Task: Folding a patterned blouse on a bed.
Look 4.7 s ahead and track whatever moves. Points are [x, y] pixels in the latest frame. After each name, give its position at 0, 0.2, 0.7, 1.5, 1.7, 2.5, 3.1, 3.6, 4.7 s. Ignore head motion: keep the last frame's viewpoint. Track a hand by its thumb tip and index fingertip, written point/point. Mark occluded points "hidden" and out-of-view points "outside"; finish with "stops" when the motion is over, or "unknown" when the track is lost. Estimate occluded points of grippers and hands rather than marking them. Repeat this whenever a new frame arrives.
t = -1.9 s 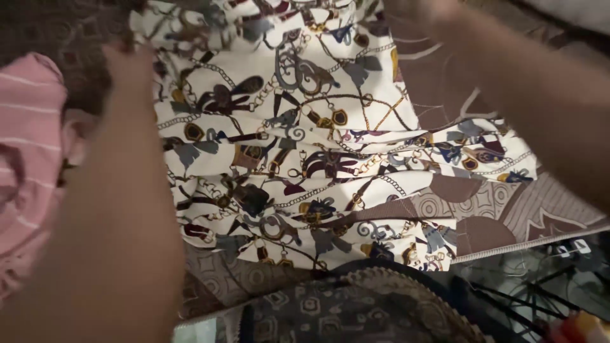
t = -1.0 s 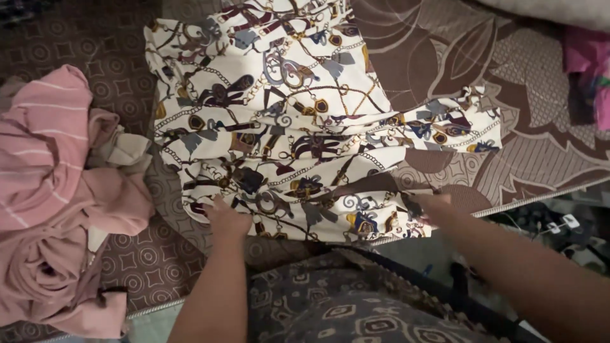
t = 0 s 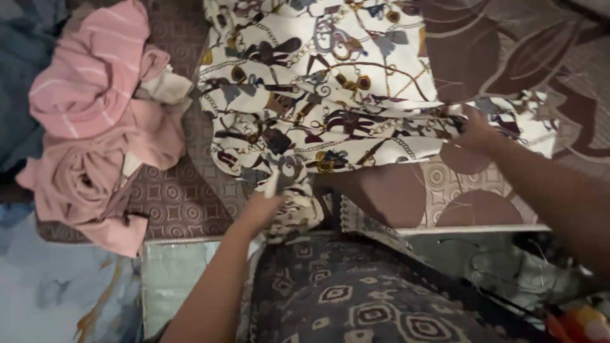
white patterned blouse: [319, 95] [322, 95] [320, 92] [310, 93] [305, 93] [305, 87] [295, 93] [300, 73] [284, 76]
left hand: [286, 197]/[278, 205] [266, 195]/[261, 211] [265, 187]/[259, 199] [309, 145]/[302, 147] [265, 130]/[267, 131] [240, 103]/[212, 113] [200, 117]/[193, 110] [295, 157]/[292, 148] [152, 157]/[152, 170]
right hand: [446, 143]/[464, 106] [450, 154]/[461, 104] [472, 73]/[469, 76] [329, 168]/[322, 145] [314, 159]/[318, 156] [357, 165]/[355, 164] [384, 165]/[379, 158] [316, 121]/[314, 108] [414, 162]/[412, 164]

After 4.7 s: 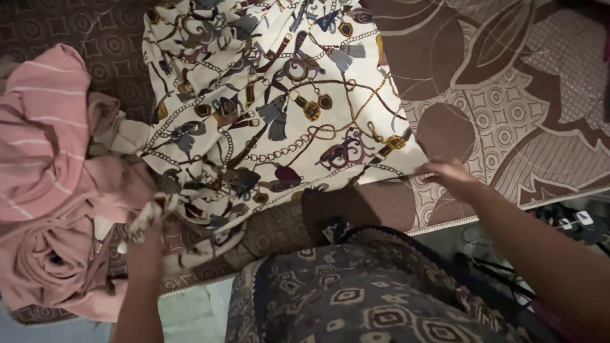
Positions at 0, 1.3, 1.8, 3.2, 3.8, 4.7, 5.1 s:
white patterned blouse: [272, 110] [275, 84] [286, 94] [272, 79] [265, 58] [261, 68] [260, 66]
left hand: [156, 216]/[158, 227] [203, 180]/[198, 171] [187, 207]/[185, 206] [180, 130]/[161, 110] [209, 107]/[208, 90] [120, 33]/[120, 33] [217, 106]/[216, 84]
right hand: [416, 168]/[414, 168] [383, 90]/[385, 90] [427, 174]/[423, 173] [374, 95]/[383, 72] [220, 76]/[220, 80] [280, 107]/[301, 89] [248, 99]/[231, 75]

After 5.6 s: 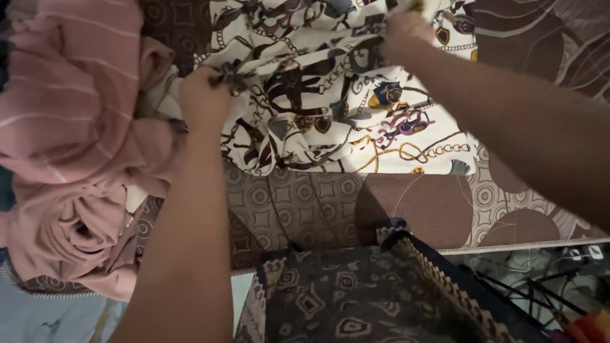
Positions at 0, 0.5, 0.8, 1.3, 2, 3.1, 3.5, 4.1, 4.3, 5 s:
white patterned blouse: [338, 81] [334, 82] [331, 88] [332, 80] [328, 80] [324, 73] [336, 78] [347, 80] [355, 81] [368, 81]
left hand: [222, 84]/[216, 75] [194, 79]/[183, 78] [241, 107]/[218, 97] [221, 157]/[215, 145] [272, 104]/[251, 68] [205, 126]/[179, 122] [221, 117]/[186, 108] [225, 122]/[216, 133] [219, 132]/[211, 138] [258, 92]/[213, 60]
right hand: [384, 44]/[403, 31] [376, 30]/[377, 18] [338, 106]/[336, 86] [336, 74]/[320, 68] [451, 92]/[468, 74] [339, 88]/[337, 60] [447, 92]/[496, 100] [481, 98]/[498, 93] [484, 100]/[498, 96] [379, 125]/[397, 85]

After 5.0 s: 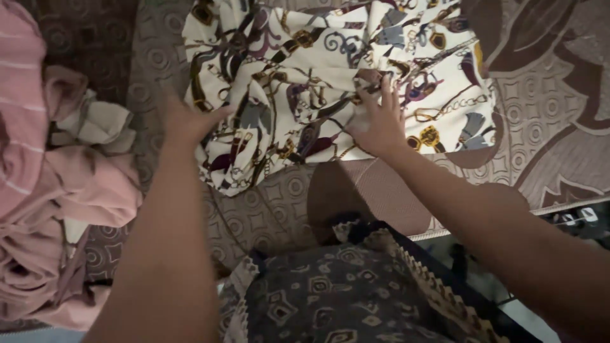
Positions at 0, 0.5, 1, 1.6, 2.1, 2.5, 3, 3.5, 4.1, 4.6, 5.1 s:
white patterned blouse: [334, 86] [318, 89] [310, 93] [312, 93] [315, 97] [314, 99] [311, 96] [309, 94] [307, 94] [305, 102] [296, 95]
left hand: [224, 110]/[171, 84] [97, 97]/[102, 108] [247, 196]/[215, 159] [206, 161]/[192, 146] [214, 145]/[181, 133] [214, 139]/[188, 128] [213, 144]/[194, 120] [250, 130]/[249, 127] [175, 145]/[218, 138] [210, 140]/[216, 141] [213, 151]/[210, 148]
right hand: [351, 129]/[363, 86] [349, 134]/[350, 96] [276, 115]/[246, 98] [277, 51]/[287, 30] [460, 88]/[488, 64] [443, 70]/[450, 49] [401, 40]/[411, 40] unknown

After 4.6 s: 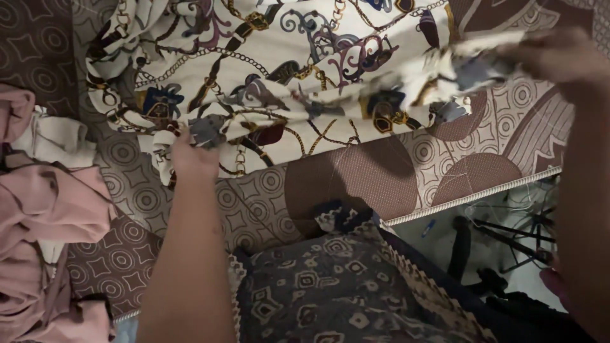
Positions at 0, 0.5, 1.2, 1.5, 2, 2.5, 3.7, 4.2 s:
white patterned blouse: [276, 81] [267, 74] [269, 73] [276, 72] [286, 70] [289, 71] [289, 77] [315, 72]
left hand: [183, 131]/[192, 131] [188, 143]/[186, 139] [188, 145]/[187, 139] [192, 145]/[190, 141] [197, 142]/[197, 138] [200, 136]/[199, 134] [200, 125]/[167, 144] [327, 125]/[315, 90]
right hand: [508, 57]/[509, 54] [470, 37]/[473, 42] [482, 61]/[471, 84] [464, 59]/[469, 64] [529, 27]/[525, 35] [494, 57]/[496, 65] [436, 62]/[460, 23] [344, 144]/[340, 105]

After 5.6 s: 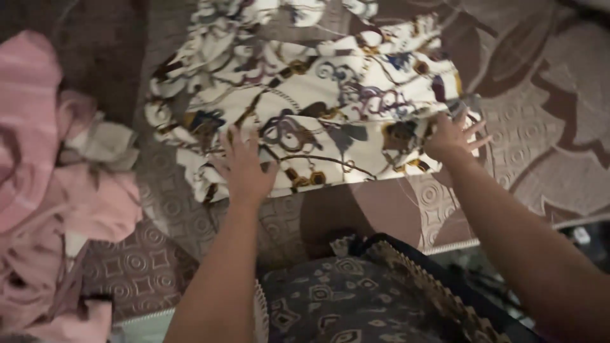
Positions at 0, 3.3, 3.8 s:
white patterned blouse: [305, 110] [275, 96] [307, 83]
left hand: [274, 162]/[251, 128] [191, 152]/[184, 155] [213, 146]/[207, 132]

